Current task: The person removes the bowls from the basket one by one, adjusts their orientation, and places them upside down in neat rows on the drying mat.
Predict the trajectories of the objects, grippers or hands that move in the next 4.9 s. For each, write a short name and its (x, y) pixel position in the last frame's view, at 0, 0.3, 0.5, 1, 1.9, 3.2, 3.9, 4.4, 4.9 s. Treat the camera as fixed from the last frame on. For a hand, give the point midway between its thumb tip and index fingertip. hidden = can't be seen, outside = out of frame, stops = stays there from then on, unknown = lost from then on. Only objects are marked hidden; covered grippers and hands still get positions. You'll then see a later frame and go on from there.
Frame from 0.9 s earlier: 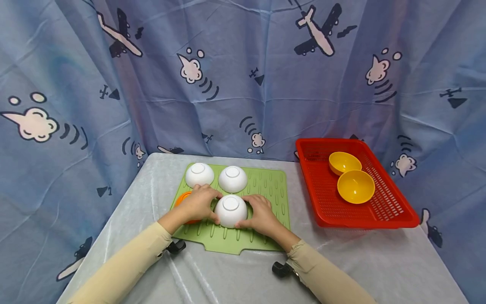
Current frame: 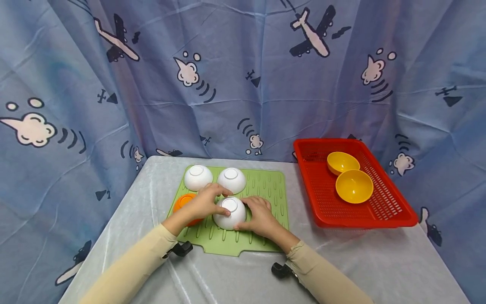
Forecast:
yellow bowl: (354, 187) (354, 187) (354, 187) (354, 187) (354, 187) (356, 190) (336, 170) (304, 178) (280, 194)
right hand: (245, 213) (245, 213) (245, 213) (288, 191) (354, 180) (365, 190) (345, 170) (314, 179) (290, 196)

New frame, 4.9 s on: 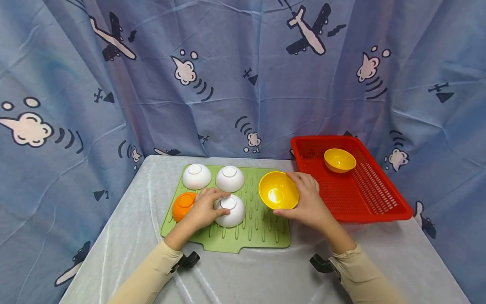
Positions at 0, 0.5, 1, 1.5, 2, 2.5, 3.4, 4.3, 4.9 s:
yellow bowl: (279, 191) (272, 197) (276, 192) (268, 178) (264, 170) (262, 157) (267, 170) (266, 178) (265, 180)
left hand: (238, 203) (245, 197) (269, 191) (268, 181) (265, 173) (261, 159) (267, 168) (274, 169) (276, 174)
right hand: (288, 192) (282, 198) (285, 194) (290, 172) (281, 171) (279, 160) (281, 174) (282, 180) (278, 180)

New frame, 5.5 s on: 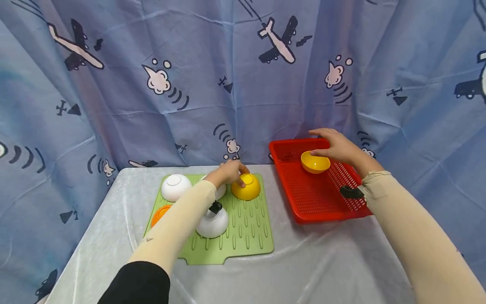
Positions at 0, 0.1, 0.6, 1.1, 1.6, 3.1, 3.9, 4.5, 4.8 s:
yellow bowl: (315, 162) (315, 162) (314, 162) (313, 162) (307, 163) (285, 163) (249, 193) (245, 201) (240, 198)
left hand: (256, 179) (256, 179) (254, 179) (254, 179) (254, 179) (255, 169) (247, 199) (242, 202) (239, 201)
right hand: (317, 145) (322, 145) (324, 158) (321, 163) (317, 164) (292, 164) (257, 194) (254, 202) (263, 195)

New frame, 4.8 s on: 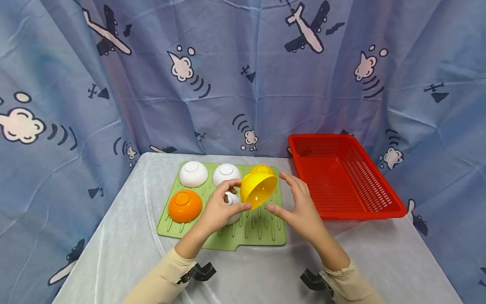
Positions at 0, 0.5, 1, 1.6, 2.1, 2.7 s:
yellow bowl: (258, 191) (260, 194) (261, 196) (260, 195) (263, 201) (263, 208)
left hand: (256, 194) (258, 199) (259, 199) (257, 198) (260, 200) (261, 206)
right hand: (281, 190) (281, 192) (278, 195) (277, 195) (279, 205) (280, 211)

